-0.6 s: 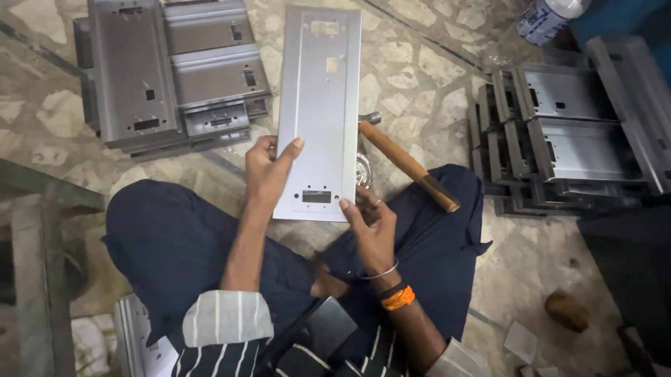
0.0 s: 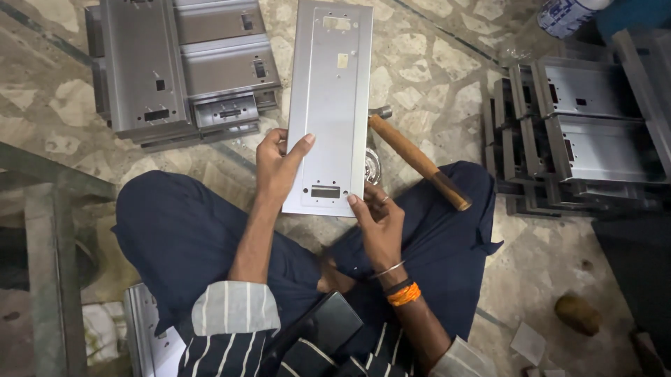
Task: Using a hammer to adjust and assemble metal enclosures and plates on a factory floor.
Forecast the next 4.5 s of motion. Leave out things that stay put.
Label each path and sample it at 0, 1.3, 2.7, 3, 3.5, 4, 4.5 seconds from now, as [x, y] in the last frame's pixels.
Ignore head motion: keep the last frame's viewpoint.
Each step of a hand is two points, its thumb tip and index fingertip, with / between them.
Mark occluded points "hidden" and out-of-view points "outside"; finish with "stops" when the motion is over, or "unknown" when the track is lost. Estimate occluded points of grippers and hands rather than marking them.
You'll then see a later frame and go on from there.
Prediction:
wooden-handled hammer: [414, 157] [414, 157] [416, 118] [366, 190] [348, 205] [366, 203] [364, 196]
right hand: [353, 199]/[356, 185] [358, 197]/[359, 184] [404, 152]/[415, 144] [374, 233]/[386, 219] [356, 238]/[369, 221] [368, 237]/[381, 223] [369, 233]/[387, 221]

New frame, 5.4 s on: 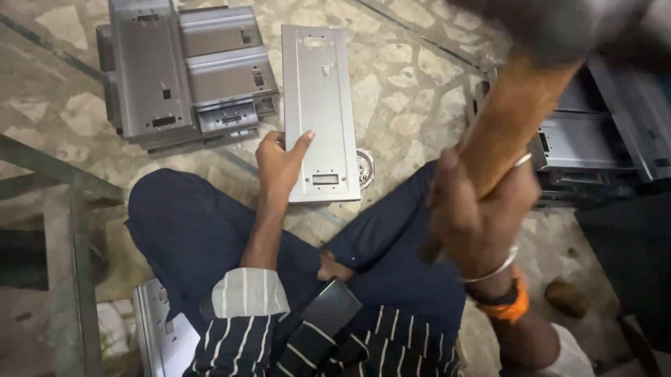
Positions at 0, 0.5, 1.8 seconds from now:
wooden-handled hammer: [514, 115] [530, 98] [345, 191]
right hand: [444, 154]/[457, 149] [475, 135]/[472, 137] [347, 222]/[369, 221]

